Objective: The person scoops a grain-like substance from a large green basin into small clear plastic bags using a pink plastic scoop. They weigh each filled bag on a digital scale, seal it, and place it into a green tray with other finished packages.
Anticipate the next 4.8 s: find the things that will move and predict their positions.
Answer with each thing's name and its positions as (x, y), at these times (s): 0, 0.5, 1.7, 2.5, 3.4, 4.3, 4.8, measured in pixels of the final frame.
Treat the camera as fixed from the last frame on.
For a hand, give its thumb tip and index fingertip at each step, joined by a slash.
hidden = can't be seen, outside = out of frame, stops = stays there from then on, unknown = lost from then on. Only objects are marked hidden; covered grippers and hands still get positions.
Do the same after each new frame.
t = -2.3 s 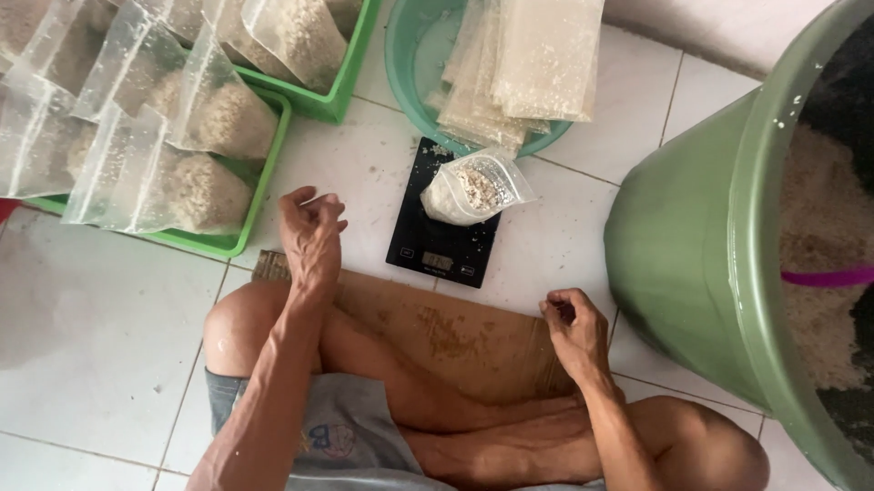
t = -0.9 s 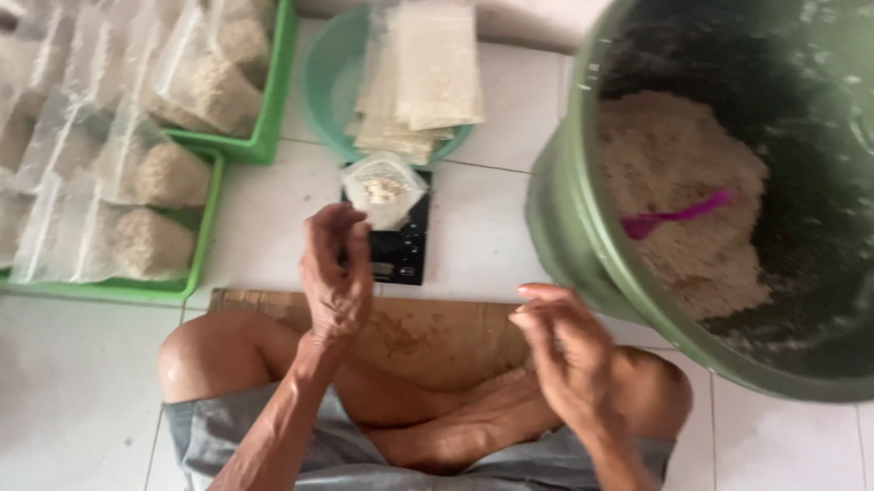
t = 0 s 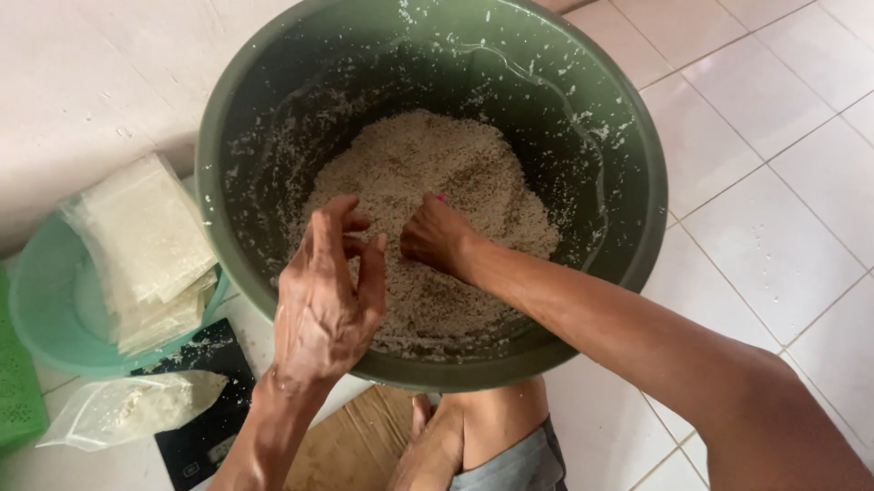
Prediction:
pink plastic scoop: (438, 199) (445, 242) (177, 288) (76, 383) (89, 373) (371, 245) (485, 194)
left hand: (375, 243)/(357, 199) (370, 238)/(355, 204) outside outside outside outside (350, 487)/(361, 477)
right hand: (430, 247)/(434, 251) (471, 222)/(481, 232) (238, 260)/(219, 251) (109, 347)/(104, 341) (134, 344)/(129, 332) unknown

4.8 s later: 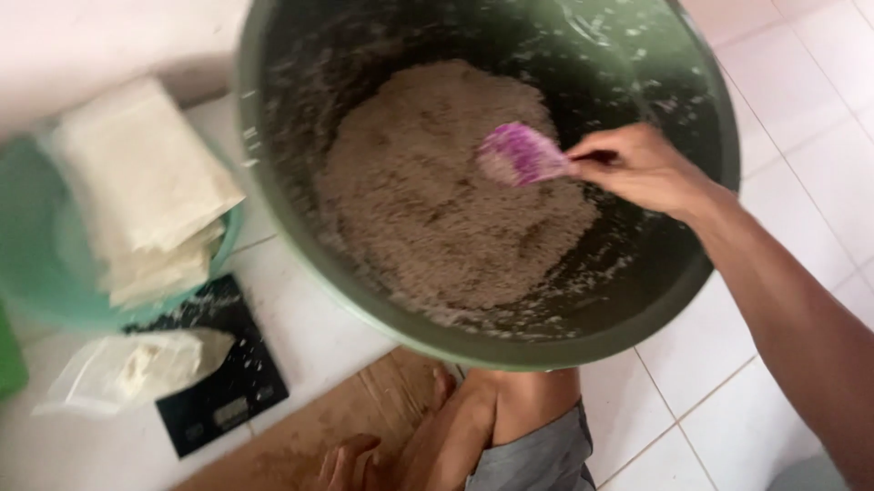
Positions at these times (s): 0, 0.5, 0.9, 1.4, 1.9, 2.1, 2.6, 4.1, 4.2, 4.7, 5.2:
pink plastic scoop: (539, 158) (454, 192) (460, 200) (468, 211) stops
clear plastic zip bag: (143, 368) (143, 368) (143, 368) (143, 368) (143, 368) (143, 368) (142, 386) outside outside outside outside
left hand: (366, 457)/(378, 447) (382, 423)/(387, 417) (364, 431)/(364, 427) (175, 479)/(177, 458) (22, 457)/outside (34, 445)/(19, 400) outside/(13, 426) outside outside outside outside
right hand: (572, 173)/(560, 167) (477, 197)/(482, 213) (461, 186)/(454, 183) (217, 406)/(198, 350) (128, 426)/(171, 318) (163, 389)/(145, 332) (177, 339)/(174, 335) outside outside outside outside

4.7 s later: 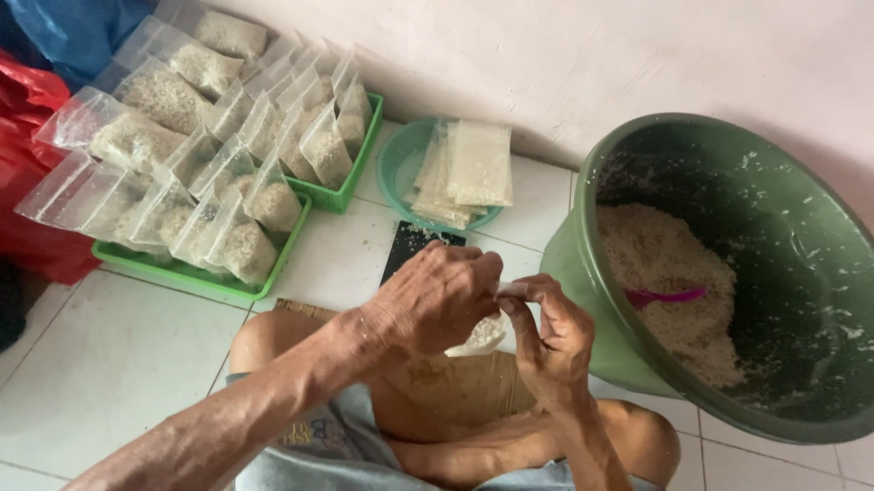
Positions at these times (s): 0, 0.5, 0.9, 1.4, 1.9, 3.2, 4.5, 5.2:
clear plastic zip bag: (481, 331) (494, 326) (499, 335) (481, 335) (474, 325) (379, 274) (156, 246) (46, 172)
left hand: (503, 296)/(471, 292) (494, 300)/(478, 298) (508, 301)/(491, 299) (497, 299)/(485, 303) (479, 294)/(463, 297) (342, 250)/(327, 259) (169, 297)/(176, 235) (68, 164)/(35, 196)
right hand: (504, 297)/(500, 296) (518, 298)/(516, 303) (523, 301)/(517, 306) (501, 303)/(502, 299) (490, 291)/(491, 299) (418, 251)/(424, 258) (158, 171)/(170, 173) (375, 293)/(377, 298)

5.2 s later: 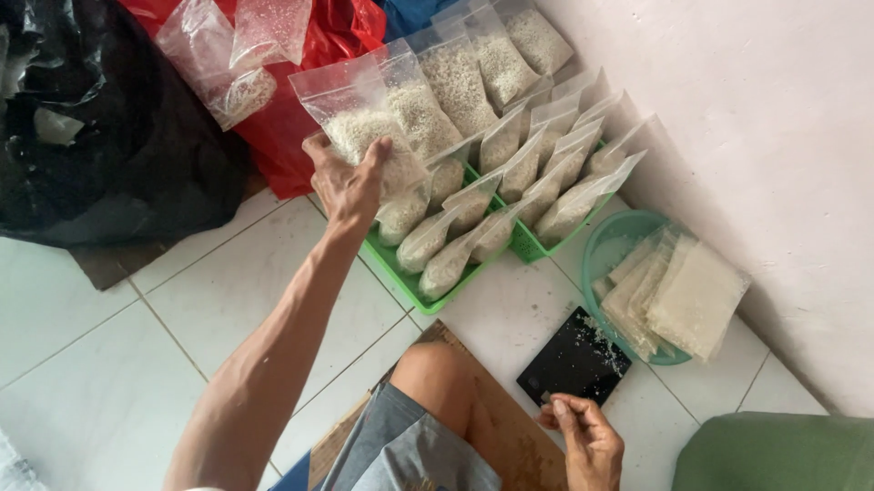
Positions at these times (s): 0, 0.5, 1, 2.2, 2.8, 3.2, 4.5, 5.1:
clear plastic zip bag: (698, 297) (698, 297) (698, 297) (698, 297) (698, 297) (701, 296) (711, 430) outside
left hand: (385, 136)/(332, 140) (379, 137)/(307, 128) (379, 147)/(312, 137) (608, 275)/(601, 259) (725, 317)/(711, 278) (735, 314)/(710, 260) (739, 481)/(726, 379) outside
right hand: (562, 402)/(552, 400) (556, 414)/(547, 414) (553, 427)/(549, 423) (533, 463)/(532, 465) unknown

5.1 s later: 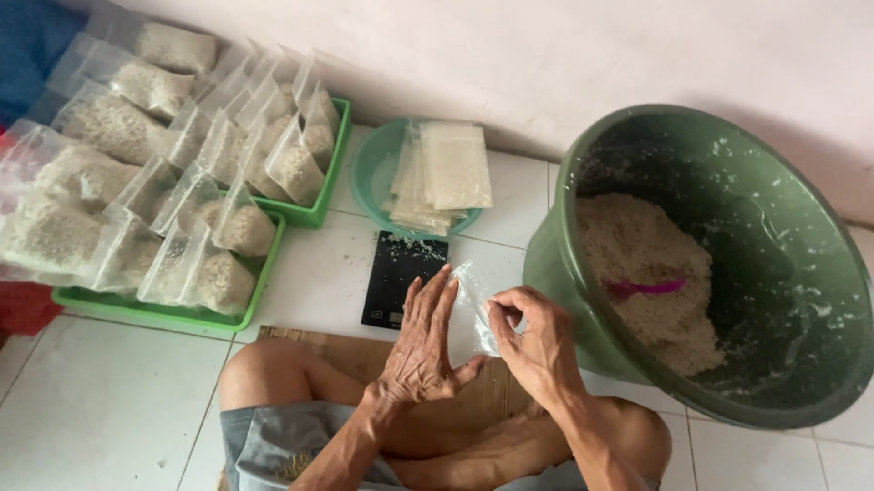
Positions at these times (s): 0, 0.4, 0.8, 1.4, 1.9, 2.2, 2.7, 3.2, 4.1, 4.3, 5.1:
pink plastic scoop: (639, 288) (639, 288) (639, 288) (639, 288) (639, 288) (639, 288) (639, 288) (613, 278) (605, 293) (641, 281) (692, 202)
clear plastic zip bag: (472, 311) (465, 312) (469, 312) (487, 324) (545, 310) (744, 192) (660, 199) (638, 202) (641, 204) (644, 206) (648, 213)
left hand: (488, 361)/(454, 282) (493, 350)/(435, 269) (491, 353)/(441, 268) (500, 363)/(468, 285) (575, 350)/(533, 265) (801, 257)/(747, 121) (687, 227)/(668, 160) (666, 226)/(660, 157) (658, 232)/(641, 164) (661, 234)/(645, 163) (658, 249)/(641, 177)
right hand: (492, 309)/(489, 309) (479, 310)/(477, 312) (485, 312)/(484, 315) (523, 312)/(521, 314) (607, 299)/(602, 294) (853, 175)/(865, 163) (669, 258)/(676, 261) (627, 291)/(636, 285) (611, 293)/(628, 308) (659, 283)/(664, 296) (722, 217)/(728, 220)

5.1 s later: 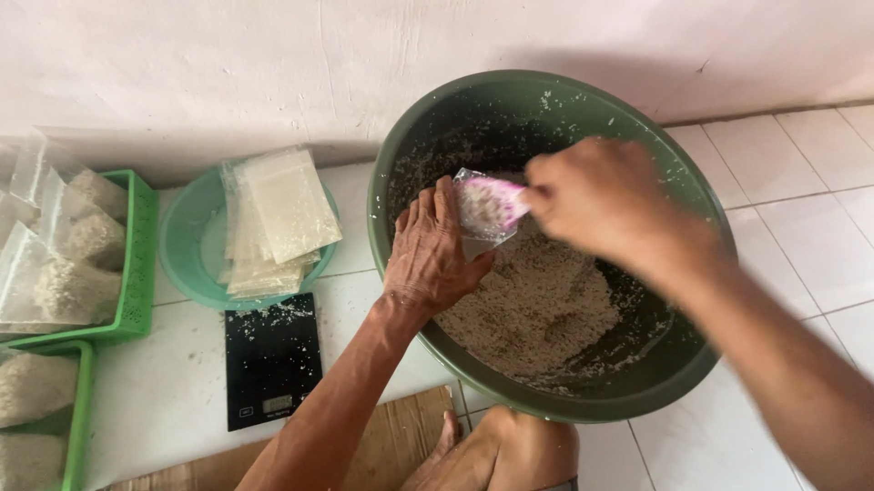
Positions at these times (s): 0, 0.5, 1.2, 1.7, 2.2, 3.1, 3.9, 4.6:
pink plastic scoop: (503, 203) (532, 193) (463, 189) (464, 147) (550, 201) (516, 288) (544, 163) (564, 165)
clear plastic zip bag: (485, 211) (482, 220) (480, 230) (467, 216) (473, 189) (480, 194) (480, 211) (480, 204)
left hand: (495, 260)/(450, 184) (487, 254)/(453, 185) (496, 259)/(464, 197) (505, 241)/(459, 174) (505, 237)/(454, 166) (499, 239)/(455, 179) (493, 253)/(454, 191) (487, 245)/(448, 192)
right hand: (537, 212)/(547, 211) (567, 196)/(587, 199) (504, 228)/(507, 230) (497, 196)/(502, 206) (582, 225)/(579, 222) (538, 287)/(541, 290) (594, 156)/(599, 168) (606, 168)/(620, 172)

